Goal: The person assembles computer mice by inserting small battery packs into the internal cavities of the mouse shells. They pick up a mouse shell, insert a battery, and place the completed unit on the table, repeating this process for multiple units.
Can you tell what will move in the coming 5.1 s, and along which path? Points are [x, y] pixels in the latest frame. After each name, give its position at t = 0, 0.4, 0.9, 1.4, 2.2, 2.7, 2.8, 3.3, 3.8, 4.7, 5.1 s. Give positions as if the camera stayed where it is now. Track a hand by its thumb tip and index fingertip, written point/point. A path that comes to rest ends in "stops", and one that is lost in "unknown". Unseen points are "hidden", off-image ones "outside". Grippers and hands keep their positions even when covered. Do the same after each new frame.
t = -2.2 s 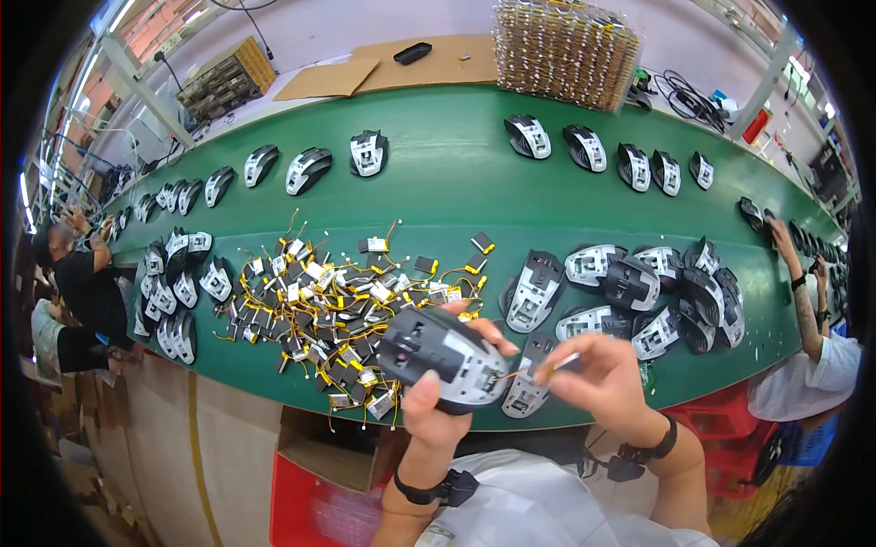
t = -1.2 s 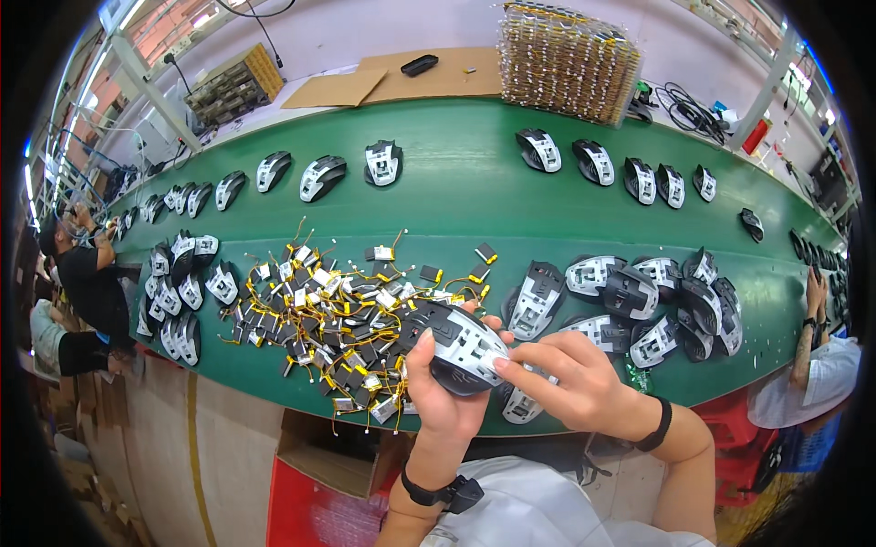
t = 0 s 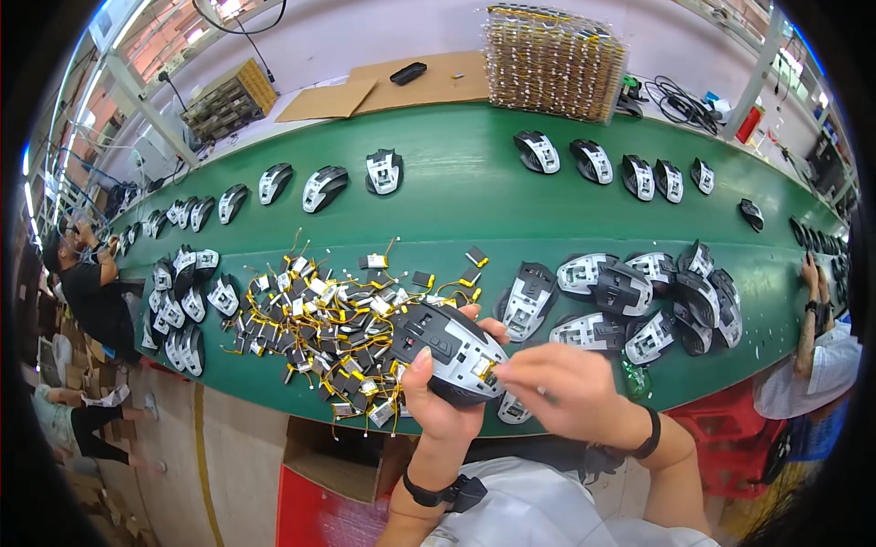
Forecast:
black and silver mouse shell: [449, 351] [443, 352] [450, 358] [457, 360] [464, 358] [565, 313] [653, 193] [745, 222] stops
black and silver mouse shell: [702, 175] [702, 175] [702, 175] [702, 175] [702, 175] [702, 175] [702, 175] [720, 173] [621, 163] [284, 440] [315, 382]
small battery pack with wires: [376, 261] [376, 261] [376, 261] [376, 261] [376, 261] [376, 261] [376, 261] [376, 261] [376, 261] [388, 234] [461, 367]
left hand: [418, 353]/[471, 311] [403, 346]/[460, 311] [413, 356]/[466, 318] [407, 353]/[473, 318] [418, 348]/[481, 315] [541, 366]/[537, 298] [533, 374]/[510, 302] [431, 335]/[440, 311] [481, 342]/[458, 284] [339, 430]/[369, 357] [335, 373]/[380, 310]
right hand: [511, 388]/[505, 370] [520, 405]/[499, 379] [514, 402]/[495, 368] [528, 406]/[509, 391] [541, 398]/[512, 378] [571, 342]/[582, 259] [642, 218]/[648, 179] [709, 179]/[720, 178] [564, 268]/[534, 194] [387, 231]/[390, 234] [453, 372]/[447, 364]

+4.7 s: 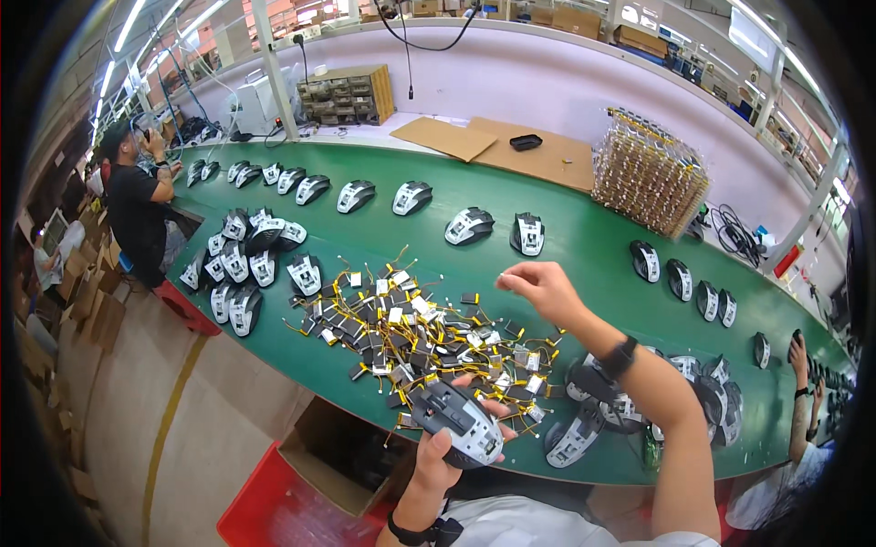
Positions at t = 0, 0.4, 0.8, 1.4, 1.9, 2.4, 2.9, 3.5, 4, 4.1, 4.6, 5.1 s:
black and silver mouse shell: [457, 423] [490, 389] [509, 407] [511, 431] [523, 435] [515, 428] [518, 435] [516, 400] [521, 403] [521, 400] [517, 399] [533, 403]
small battery pack with wires: [509, 283] [562, 401] [586, 428] [580, 423] [585, 426] [581, 425] [578, 427] [600, 416] [600, 404] [580, 411] [559, 415] [561, 429]
left hand: [440, 432]/[468, 379] [465, 381]/[497, 342] [522, 424]/[512, 349] [550, 469]/[481, 380] [562, 476]/[510, 389] [546, 465]/[495, 369] [551, 475]/[505, 381] [521, 398]/[521, 351] [521, 401]/[530, 354] [520, 397]/[532, 353] [522, 413]/[524, 346] [535, 382]/[558, 365]
right hand: [506, 280]/[504, 283] [553, 404]/[546, 398] [561, 429]/[568, 422] [555, 419]/[561, 417] [564, 424]/[571, 423] [558, 421]/[560, 417] [557, 425]/[557, 420] [587, 437]/[581, 404] [594, 408]/[581, 385] [576, 413]/[578, 389] [560, 427]/[574, 407] [563, 449]/[572, 427]

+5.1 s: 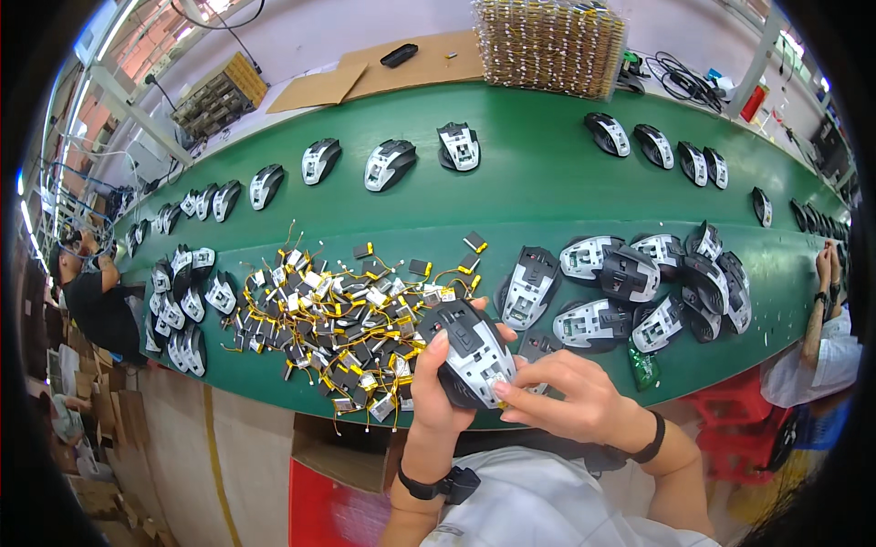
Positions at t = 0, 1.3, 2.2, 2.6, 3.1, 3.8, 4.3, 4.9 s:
black and silver mouse shell: [468, 353] [485, 364] [478, 362] [480, 364] [472, 353] [460, 345] [473, 348] [468, 344]
small battery pack with wires: [498, 388] [505, 406] [507, 396] [508, 398] [501, 383] [484, 361] [501, 371] [489, 366]
left hand: [440, 341]/[480, 302] [446, 341]/[509, 312] [446, 344]/[499, 308] [460, 357]/[501, 311] [447, 347]/[487, 301] [419, 334]/[460, 300] [443, 339]/[477, 303] [429, 332]/[467, 301]
right hand: [511, 410]/[506, 387] [512, 417]/[519, 404] [516, 416]/[519, 401] [509, 406]/[518, 398] [515, 404]/[519, 377] [520, 391]/[500, 365] [525, 395]/[504, 382] [517, 391]/[495, 374]

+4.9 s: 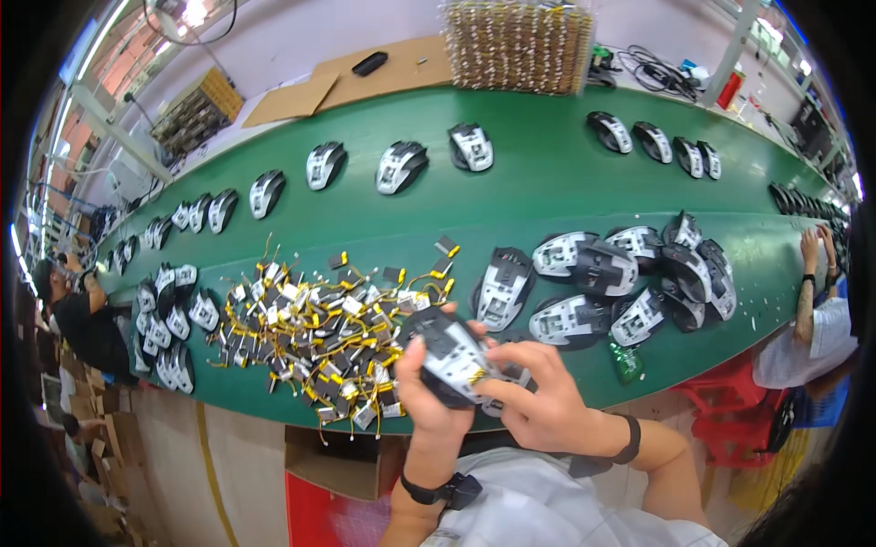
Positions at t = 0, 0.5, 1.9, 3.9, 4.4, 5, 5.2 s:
black and silver mouse shell: [449, 356] [664, 121] [742, 189] stops
black and silver mouse shell: [709, 160] [709, 160] [610, 129] [401, 445] [388, 446] [364, 394] [378, 400]
black and silver mouse shell: [687, 156] [687, 156] [582, 148] [432, 155] stops
black and silver mouse shell: [652, 142] hidden [556, 143] [392, 159] stops
black and silver mouse shell: [609, 131] [609, 131] [510, 148] [352, 167] stops
small battery pack with wires: [338, 260] [338, 260] [338, 260] [338, 260] [361, 256] [466, 375] [476, 375]
left hand: [408, 345]/[447, 310] [432, 349]/[411, 292] [557, 167]/[544, 124] [371, 467]/[416, 390] [360, 462]/[405, 381] [336, 448]/[308, 340] [366, 460]/[317, 342]
right hand: [505, 402]/[479, 386] [649, 148]/[661, 116] [568, 140]/[581, 127] [386, 265]/[372, 265] [354, 262]/[359, 257] [437, 392]/[450, 389] [444, 395]/[457, 389]

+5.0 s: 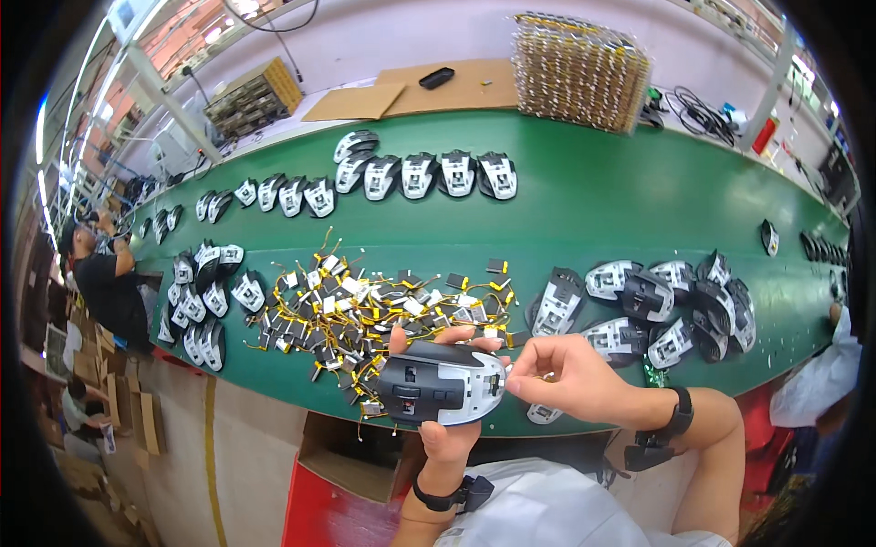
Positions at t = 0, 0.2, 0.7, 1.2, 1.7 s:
black and silver mouse shell: [441, 384] [458, 389] [471, 395] [488, 394] [473, 384]
left hand: [425, 430]/[396, 326] [455, 441]/[406, 329] [482, 449]/[422, 332] [513, 448]/[449, 338] [479, 429]/[433, 326]

